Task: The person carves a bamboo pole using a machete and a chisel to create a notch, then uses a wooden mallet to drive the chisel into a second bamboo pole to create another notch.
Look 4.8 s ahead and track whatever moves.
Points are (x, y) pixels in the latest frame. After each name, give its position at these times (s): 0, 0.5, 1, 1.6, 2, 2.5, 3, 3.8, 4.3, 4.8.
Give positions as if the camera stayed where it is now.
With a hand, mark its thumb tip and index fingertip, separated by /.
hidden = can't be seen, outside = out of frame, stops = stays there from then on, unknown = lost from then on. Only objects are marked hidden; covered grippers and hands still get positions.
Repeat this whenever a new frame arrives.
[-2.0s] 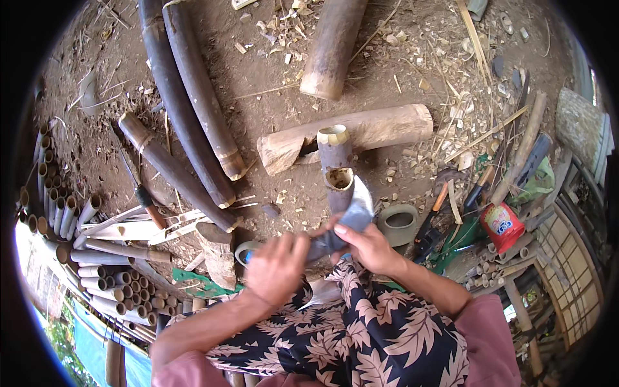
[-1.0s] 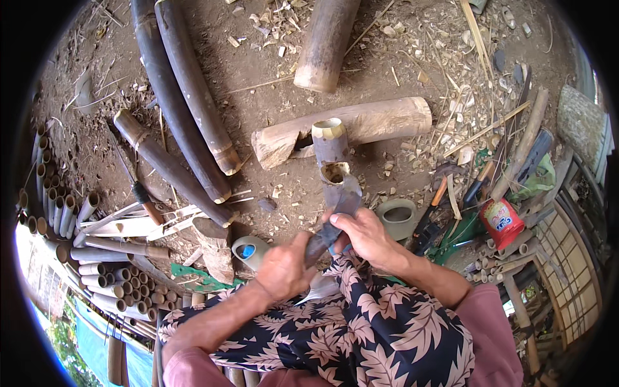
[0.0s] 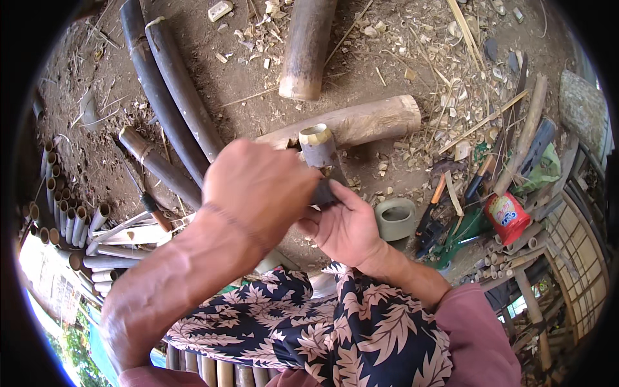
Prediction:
curved machete with dark handle: (320, 192) (349, 222) (386, 201) (333, 213) (366, 192) (371, 139) (445, 95) (457, 84) stops
brown bamboo pole with trimmed ends: (186, 97) (186, 97) (186, 97) (186, 97) (186, 97) (186, 97) (186, 97) (285, 257) (339, 279) (389, 278)
left hand: (276, 199)/(269, 196) (337, 290)/(309, 241) (357, 189)/(381, 175) (333, 199)/(332, 221) (366, 184)/(373, 193) (312, 177)/(343, 176) (225, 173)/(232, 151) outside (430, 381)/(417, 374) (415, 323)/(433, 305)
right hand: (332, 182)/(306, 178) (353, 219)/(336, 208) (393, 221)/(377, 193) (336, 236)/(339, 211) (374, 208)/(371, 187) (345, 181)/(348, 173) (438, 113)/(444, 86) (439, 228)/(457, 206) (468, 339)/(504, 333) outside

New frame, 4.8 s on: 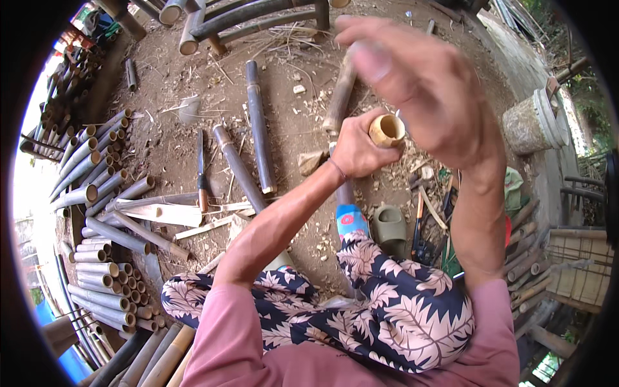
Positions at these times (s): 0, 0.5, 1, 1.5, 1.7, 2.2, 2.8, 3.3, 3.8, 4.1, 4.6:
curved machete with dark handle: (417, 131) (417, 131) (417, 131) (378, 180) (369, 184) (380, 203) (443, 189) (405, 145) (378, 147) (380, 148) (387, 154)
brown bamboo pole with trimmed ends: (377, 140) (358, 113) (343, 158) (333, 160) (334, 159) (336, 159) (356, 68) (282, 177) stops
left hand: (397, 153)/(395, 127) (398, 157)/(397, 134) (369, 156)/(358, 133) (358, 156)/(345, 132) (361, 158)/(349, 133) (379, 151)/(371, 134) (386, 41)/(346, 30) (336, 173)/(320, 174) (362, 169)/(345, 185) (363, 170)/(345, 187) (358, 180)/(348, 181)
right hand: (333, 104)/(346, 83) (341, 94)/(349, 94) (425, 149)/(427, 135) (387, 172)/(376, 163) (374, 178)/(363, 173) (390, 202)/(381, 204) (452, 189)/(459, 180) (401, 138)/(404, 128) (369, 145)/(371, 142) (376, 142)/(378, 138) (380, 147)/(382, 149)

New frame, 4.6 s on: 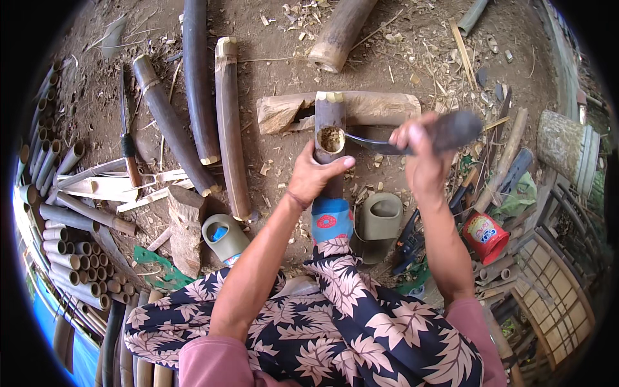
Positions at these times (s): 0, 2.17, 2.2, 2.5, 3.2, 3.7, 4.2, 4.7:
curved machete with dark handle: (411, 141) (382, 117) (382, 116) (369, 94) (434, 75) stops
dark bamboo pole with round carved hole: (330, 155) (330, 155) (330, 155) (330, 155) (330, 155) (330, 155) (305, 111) (320, 108)
blue-handled chisel: (421, 249) (421, 249) (421, 249) (421, 249) (421, 249) (421, 249) (421, 249) (454, 264)
left hand: (350, 158)/(331, 144) (344, 136)/(331, 148) (344, 135)/(331, 148) (345, 149)/(330, 153) (308, 181)/(314, 183) (303, 168)/(308, 166) (320, 173)/(303, 165) (327, 155)/(313, 144)
right hand: (406, 131)/(407, 133) (364, 101)/(374, 98) (363, 99)/(372, 97) (353, 74)/(360, 72) (404, 227)/(412, 212) (345, 260)/(355, 247) (399, 248)/(409, 245) (443, 270)/(448, 262)

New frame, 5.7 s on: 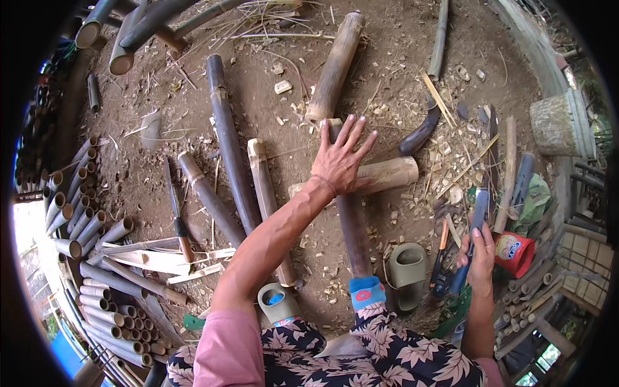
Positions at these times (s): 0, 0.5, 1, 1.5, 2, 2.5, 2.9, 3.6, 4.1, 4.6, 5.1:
blue-handled chisel: (471, 240) (427, 226) (415, 217) (357, 174) (195, 210) (262, 207) (332, 178) (348, 183) (342, 160) (322, 181) (370, 270)
thick wooden club mallet: (335, 68) (335, 68) (335, 68) (335, 68) (354, 55) (446, 257) (470, 243) (503, 222) (408, 138) (529, 189) (435, 284)
left hand: (371, 180)/(376, 131) (345, 214)/(374, 154) (345, 211)/(372, 152) (355, 185)/(356, 159) (188, 189)/(196, 180) (278, 180)/(272, 203) (360, 164)/(355, 181) (376, 175)/(368, 193) (366, 155)/(360, 170) (330, 167)/(328, 177) (390, 276)/(380, 275)
right hand: (476, 229)/(468, 222) (410, 232)/(397, 218) (389, 224)/(383, 214) (363, 120)/(357, 139) (354, 67)/(362, 69) (432, 306)/(443, 269) (442, 310)/(466, 267) (476, 268)/(514, 196) (483, 178)/(483, 89) (487, 240)/(530, 158) (422, 314)/(434, 288)

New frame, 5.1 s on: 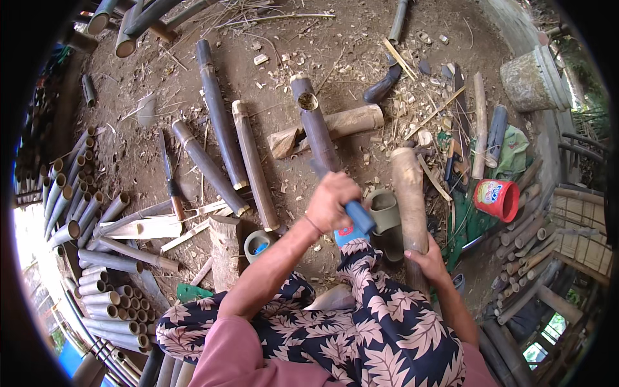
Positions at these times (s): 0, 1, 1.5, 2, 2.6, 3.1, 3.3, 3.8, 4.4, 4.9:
blue-handled chisel: (343, 198) (361, 187) (361, 183) (258, 108) (299, 119) (311, 114) (304, 109) (318, 117) (286, 120) (302, 133)
thick wooden club mallet: (413, 215) (482, 288) (418, 211) (472, 213) (467, 138) (419, 78) (475, 44) (441, 77) (461, 130) (465, 126)
left hand: (363, 201)/(353, 199) (371, 200)/(371, 190) (372, 194)/(371, 182) (272, 90)/(279, 105) (319, 104)/(313, 118) (330, 101)/(327, 114) (328, 97)/(326, 110) (339, 116)/(333, 124) (303, 104)/(299, 120) (319, 120)/(315, 135)
right hand: (407, 253)/(416, 229) (418, 279)/(430, 244) (401, 269)/(415, 239) (424, 265)/(429, 241) (449, 216)/(447, 187) (422, 121)/(428, 63) (418, 11)/outside (428, 96)/(439, 41) (461, 169)/(465, 140) (466, 162)/(472, 115)

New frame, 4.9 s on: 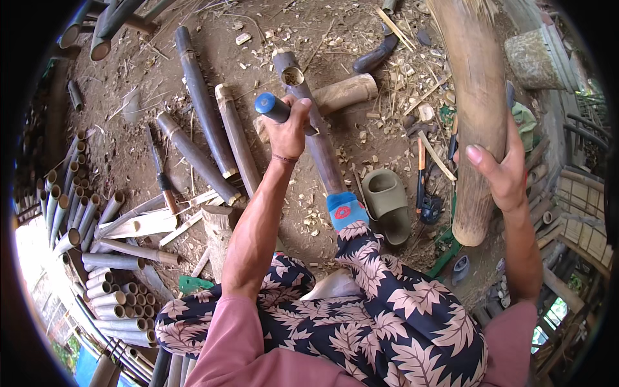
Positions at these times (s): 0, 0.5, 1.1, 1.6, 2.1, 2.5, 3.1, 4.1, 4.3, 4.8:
dark bamboo pole with round carved hole: (311, 128) (311, 128) (311, 128) (312, 138) (313, 132) (313, 132) (313, 132) (313, 132) (305, 130) (291, 101)
blue-handled chisel: (285, 114) (322, 121) (370, 132) (305, 148) (363, 171) (441, 182) (385, 162) (447, 137) (444, 179) (405, 185)
thick wooden club mallet: (479, 106) (296, 71) (431, 202) (420, 195) (419, 205) stops
left hand: (304, 98)/(300, 115) (320, 109)/(315, 92) (389, 133)/(385, 120) (328, 154)/(308, 159) (372, 184)/(386, 159) (334, 238)/(353, 183) (337, 233)/(350, 181) (354, 216)/(342, 169) (342, 183)/(315, 173) (343, 164)/(316, 146)
right hand: (474, 146)/(479, 90) (386, 151)/(363, 46) (433, 226)/(446, 184) (424, 218)/(438, 181) (436, 178)/(428, 169) (432, 164)/(430, 157) (367, 155)/(360, 138) (437, 132)/(434, 120) (453, 159)/(449, 150) (420, 162)/(417, 159)

